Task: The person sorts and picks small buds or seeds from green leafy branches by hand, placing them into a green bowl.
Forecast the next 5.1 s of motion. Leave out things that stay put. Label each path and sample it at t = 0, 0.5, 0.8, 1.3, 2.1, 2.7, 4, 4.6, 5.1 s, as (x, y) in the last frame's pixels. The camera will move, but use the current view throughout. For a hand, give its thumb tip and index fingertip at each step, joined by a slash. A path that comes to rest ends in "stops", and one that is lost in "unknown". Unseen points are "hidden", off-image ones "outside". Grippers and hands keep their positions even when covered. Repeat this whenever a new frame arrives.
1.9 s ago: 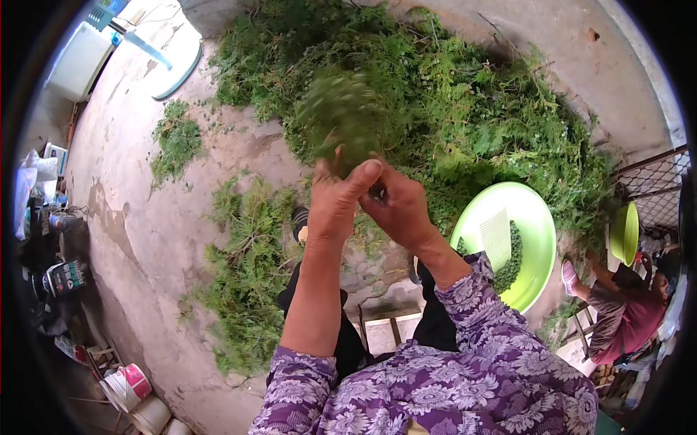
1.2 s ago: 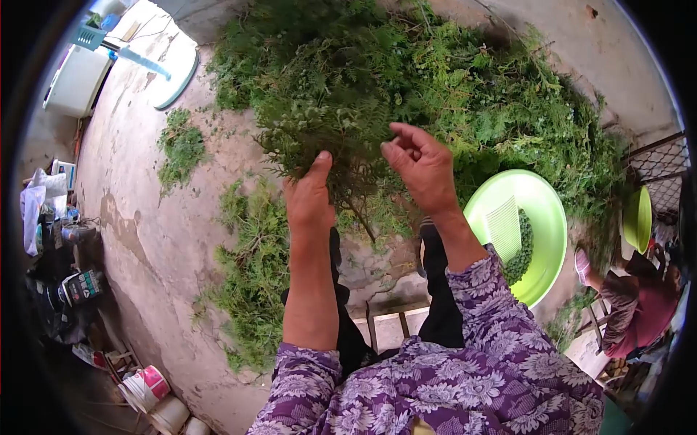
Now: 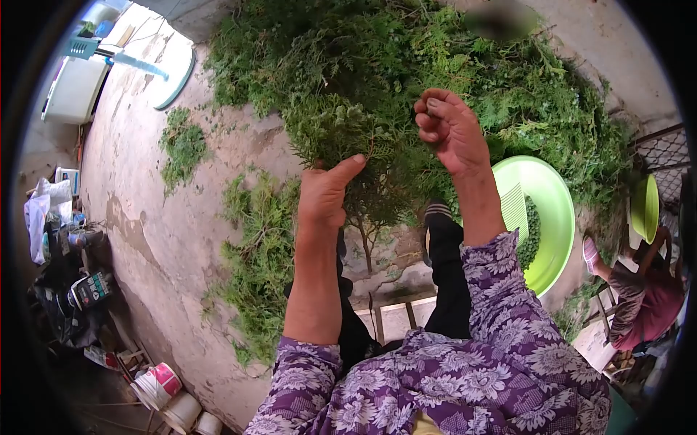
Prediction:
leafy cypress branch with cones: (348, 150) (348, 153) (345, 156) (344, 157) (330, 141) (375, 134) (341, 164) (339, 150) (344, 165)
left hand: (362, 156)/(353, 144) (360, 163)/(357, 152) (344, 157)/(352, 153) (335, 156)/(343, 152) (313, 145)/(321, 135) (370, 148)/(351, 128) (327, 153)/(343, 149) (339, 151)/(344, 155) (346, 154)/(350, 153)
right hand: (432, 99)/(428, 97) (413, 107)/(410, 108) (401, 119)/(397, 116) (404, 118)/(398, 116) (349, 176)/(342, 151) (370, 164)/(373, 155) (394, 126)/(387, 134) (349, 187)/(352, 186) (379, 147)/(379, 138)

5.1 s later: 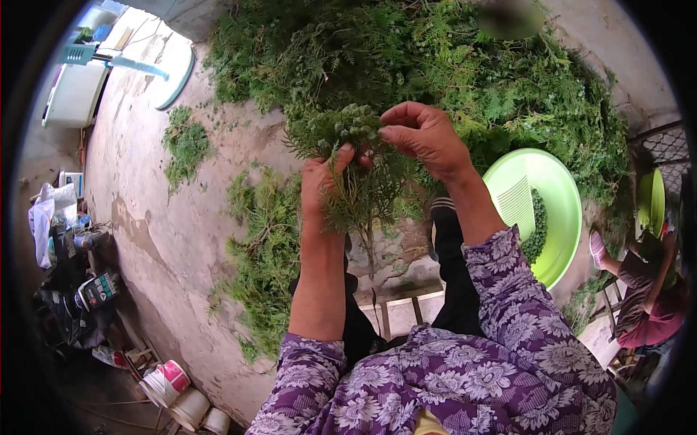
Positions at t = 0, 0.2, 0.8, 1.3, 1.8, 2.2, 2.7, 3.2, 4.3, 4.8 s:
handful of small green cones: hidden hidden hidden (436, 93) (441, 95) hidden hidden hidden (392, 136) (402, 131)
left hand: (350, 141)/(354, 140) (353, 143)/(355, 138) (364, 147)/(364, 139) (353, 151)/(354, 147) (359, 151)/(359, 147) (364, 152)/(364, 146) (368, 153)/(372, 150) (342, 153)/(346, 150) (354, 153)/(356, 146) (370, 157)/(372, 153)
right hand: (384, 133)/(383, 124) (376, 142)/(375, 129) (382, 126)/(380, 121) (432, 94)/(426, 92) (444, 88)/(434, 90) (396, 116)/(391, 123) (395, 107)/(396, 116) (404, 105)/(402, 113) (367, 146)/(369, 130) (390, 130)/(390, 129)

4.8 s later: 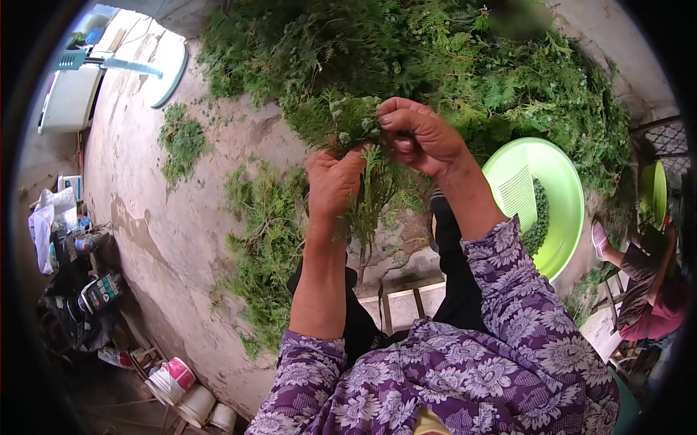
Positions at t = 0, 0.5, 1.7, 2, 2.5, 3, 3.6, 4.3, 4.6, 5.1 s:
handful of small green cones: (398, 118) (408, 113) (408, 114) (400, 119) (388, 128) (386, 132) (406, 108) (381, 131) (409, 118) (407, 107)
left hand: (365, 146)/(368, 141) (345, 141)/(346, 143) (354, 143)/(357, 138) (357, 143)/(362, 144) (361, 146)/(366, 146) (364, 146)/(367, 154) (358, 145)/(361, 140) (364, 152)/(366, 154) (371, 146)/(369, 151) (373, 146)/(380, 148)
right hand: (386, 118)/(385, 116) (411, 92)/(403, 95) (401, 95)/(395, 94) (365, 127)/(361, 118) (361, 146)/(363, 127) (361, 147)/(360, 134) (410, 95)/(394, 96) (354, 138)/(358, 141) (400, 91)/(390, 97) (386, 107)/(383, 102)

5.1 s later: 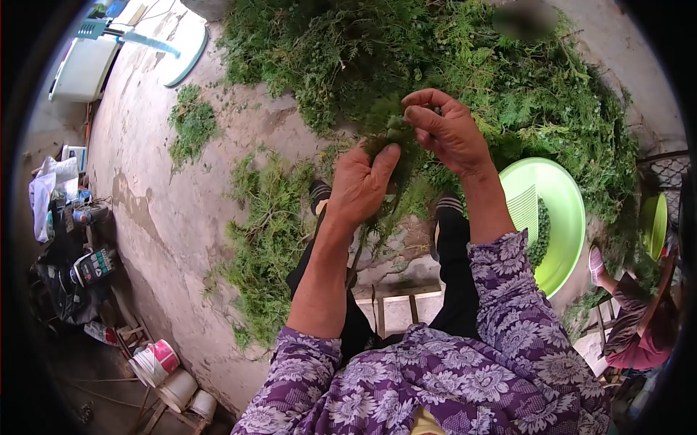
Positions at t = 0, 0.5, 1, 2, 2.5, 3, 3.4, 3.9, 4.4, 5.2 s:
leafy cypress branch with cones: (386, 145) (383, 148) (382, 147) (387, 156) (387, 165) (370, 175) (302, 176) (291, 175) (298, 165) (337, 145)
handful of small green cones: (433, 111) (416, 125) (411, 125) hidden hidden hidden hidden hidden hidden hidden
left hand: (397, 145)/(402, 147) (392, 149)/(399, 145) (395, 149)/(402, 155) (399, 157)/(405, 161) (397, 160)/(405, 158) (370, 163)/(381, 156) (273, 138)/(295, 155) (258, 155)/(263, 152) (277, 155)/(280, 145) (281, 135)/(307, 125)
right hand: (414, 108)/(410, 103) (387, 142)/(395, 120) (386, 140)/(390, 121) (394, 131)/(389, 122) (396, 130)/(393, 124) (466, 104)/(460, 102) (520, 133)/(518, 131) (560, 254)/(557, 254) (546, 219)/(542, 227) (377, 142)/(366, 128)

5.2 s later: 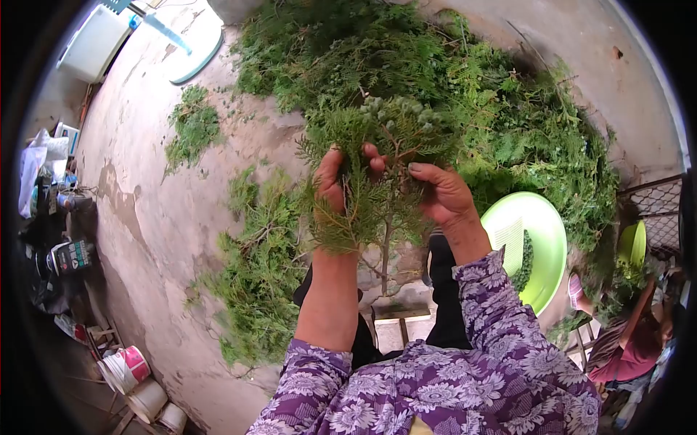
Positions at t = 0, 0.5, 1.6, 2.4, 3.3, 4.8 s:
leafy cypress branch with cones: (381, 163) (426, 152) (376, 154) (404, 166) (402, 178) (396, 169)
left hand: (333, 145)/(360, 140) (376, 141)/(363, 130) (365, 145)/(373, 140) (407, 162)/(405, 155) (417, 169)/(415, 163) (397, 161)/(388, 147)
right hand: (415, 166)/(405, 153) (441, 158)/(443, 142) (428, 152)/(423, 150) (433, 155)/(430, 138) (426, 159)/(423, 148) (435, 159)/(426, 150)

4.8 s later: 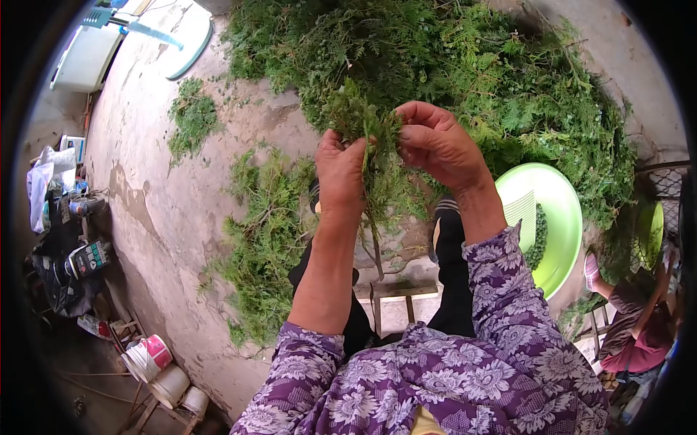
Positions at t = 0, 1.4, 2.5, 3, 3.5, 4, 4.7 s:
leafy cypress branch with cones: (368, 144) (382, 137) (384, 133) (383, 132) (365, 135) (372, 139) (386, 140)
left hand: (368, 135)/(358, 120) (408, 150)/(378, 116) (414, 160)/(392, 123) (409, 154)/(390, 124) (367, 154)/(374, 133) (348, 134)/(375, 136) (394, 163)/(396, 150)
right hand: (405, 130)/(395, 121) (430, 95)/(433, 112) (408, 139)/(406, 131) (431, 105)/(432, 109) (470, 88)/(461, 87) (442, 92)/(433, 99) (429, 105)/(423, 102)

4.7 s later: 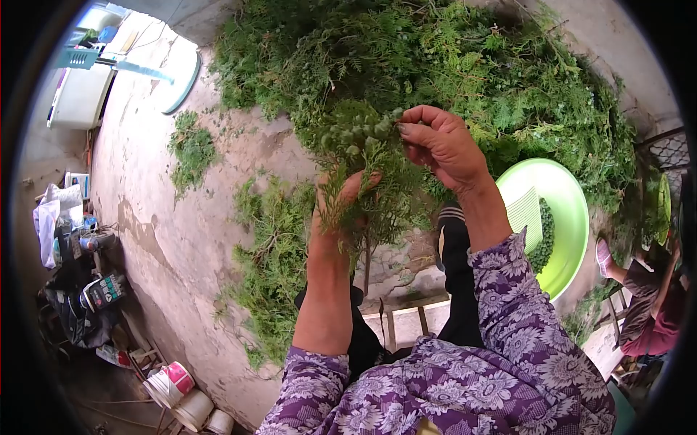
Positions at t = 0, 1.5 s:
left hand: (374, 191)/(376, 177) (336, 188)/(368, 176)
right hand: (405, 125)/(399, 123) (414, 108)/(413, 108)

